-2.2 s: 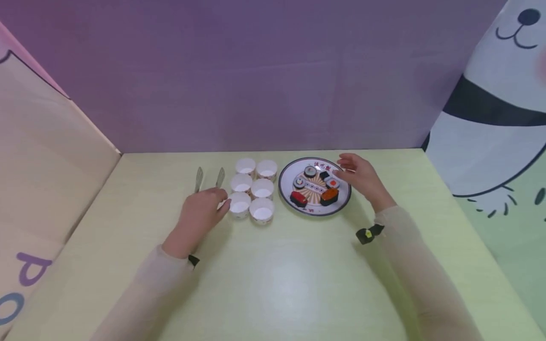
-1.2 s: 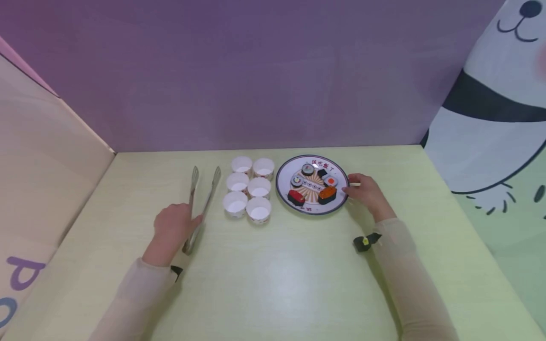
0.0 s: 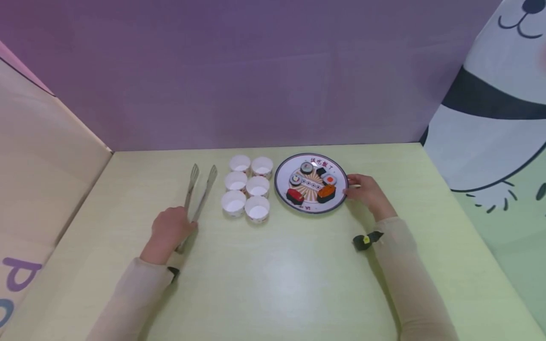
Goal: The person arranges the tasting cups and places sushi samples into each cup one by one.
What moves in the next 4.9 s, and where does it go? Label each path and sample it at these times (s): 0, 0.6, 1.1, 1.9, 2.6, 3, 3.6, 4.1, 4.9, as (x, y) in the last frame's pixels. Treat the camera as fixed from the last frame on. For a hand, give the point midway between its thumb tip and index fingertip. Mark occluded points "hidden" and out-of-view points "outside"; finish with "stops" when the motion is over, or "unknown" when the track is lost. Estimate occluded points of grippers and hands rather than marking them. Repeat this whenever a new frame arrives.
metal tongs: (195, 202) (187, 200) (188, 194) (227, 187) (256, 188) (261, 188) stops
left hand: (191, 225) (180, 221) (182, 213) (214, 201) (242, 198) (248, 198) stops

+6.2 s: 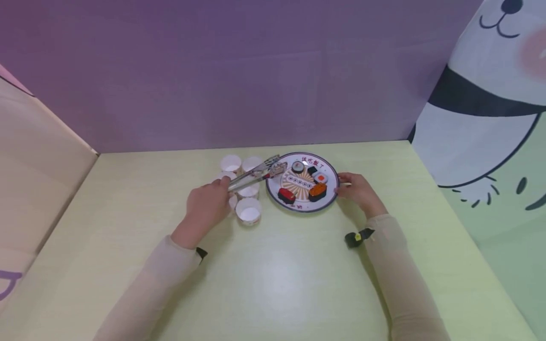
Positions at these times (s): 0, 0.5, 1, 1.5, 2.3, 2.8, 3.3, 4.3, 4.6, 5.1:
metal tongs: (238, 182) (227, 177) (219, 178) (219, 179) (221, 179) (221, 178) (221, 178) (239, 180) (247, 180) (260, 180)
round white sushi roll: (276, 168) (263, 161) (253, 163) (255, 166) stops
left hand: (230, 191) (216, 188) (208, 189) (209, 189) (210, 188) (209, 190) (210, 189) (231, 187) (239, 185) (252, 185)

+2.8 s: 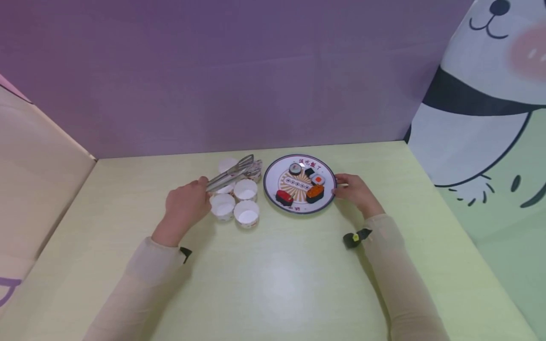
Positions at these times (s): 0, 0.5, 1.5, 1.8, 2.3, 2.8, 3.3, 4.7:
metal tongs: (218, 181) (218, 180) (236, 182) (245, 182) (257, 182) (263, 181) (266, 182) (269, 180)
left hand: (207, 193) (207, 192) (228, 189) (237, 187) (249, 187) (256, 185) (262, 182) (264, 186)

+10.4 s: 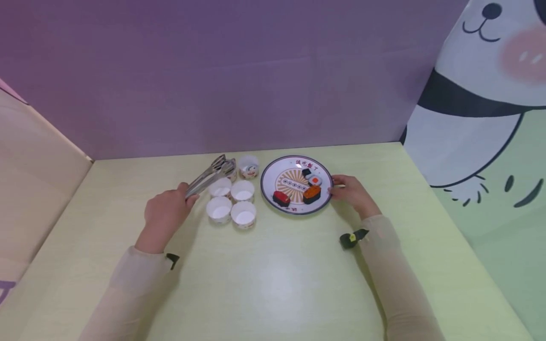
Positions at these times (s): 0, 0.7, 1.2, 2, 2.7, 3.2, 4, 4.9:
metal tongs: (199, 184) (199, 183) (205, 183) (227, 195) (240, 203) (244, 204) (249, 208) (251, 208)
left hand: (192, 195) (192, 195) (199, 194) (223, 202) (236, 206) (239, 210) (244, 212) (246, 214)

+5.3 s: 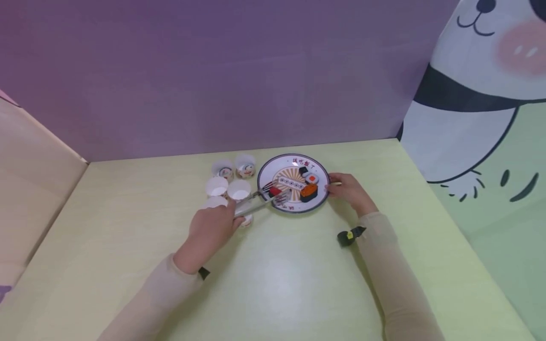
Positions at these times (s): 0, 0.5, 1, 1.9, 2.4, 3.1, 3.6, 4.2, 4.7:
metal tongs: (245, 207) (238, 202) (221, 199) (203, 204) (199, 205) stops
red-topped sushi piece: (276, 192) (272, 185) (259, 179) (241, 181) (235, 181) (234, 182) stops
left hand: (240, 213) (234, 206) (215, 210) (200, 213) (192, 217) stops

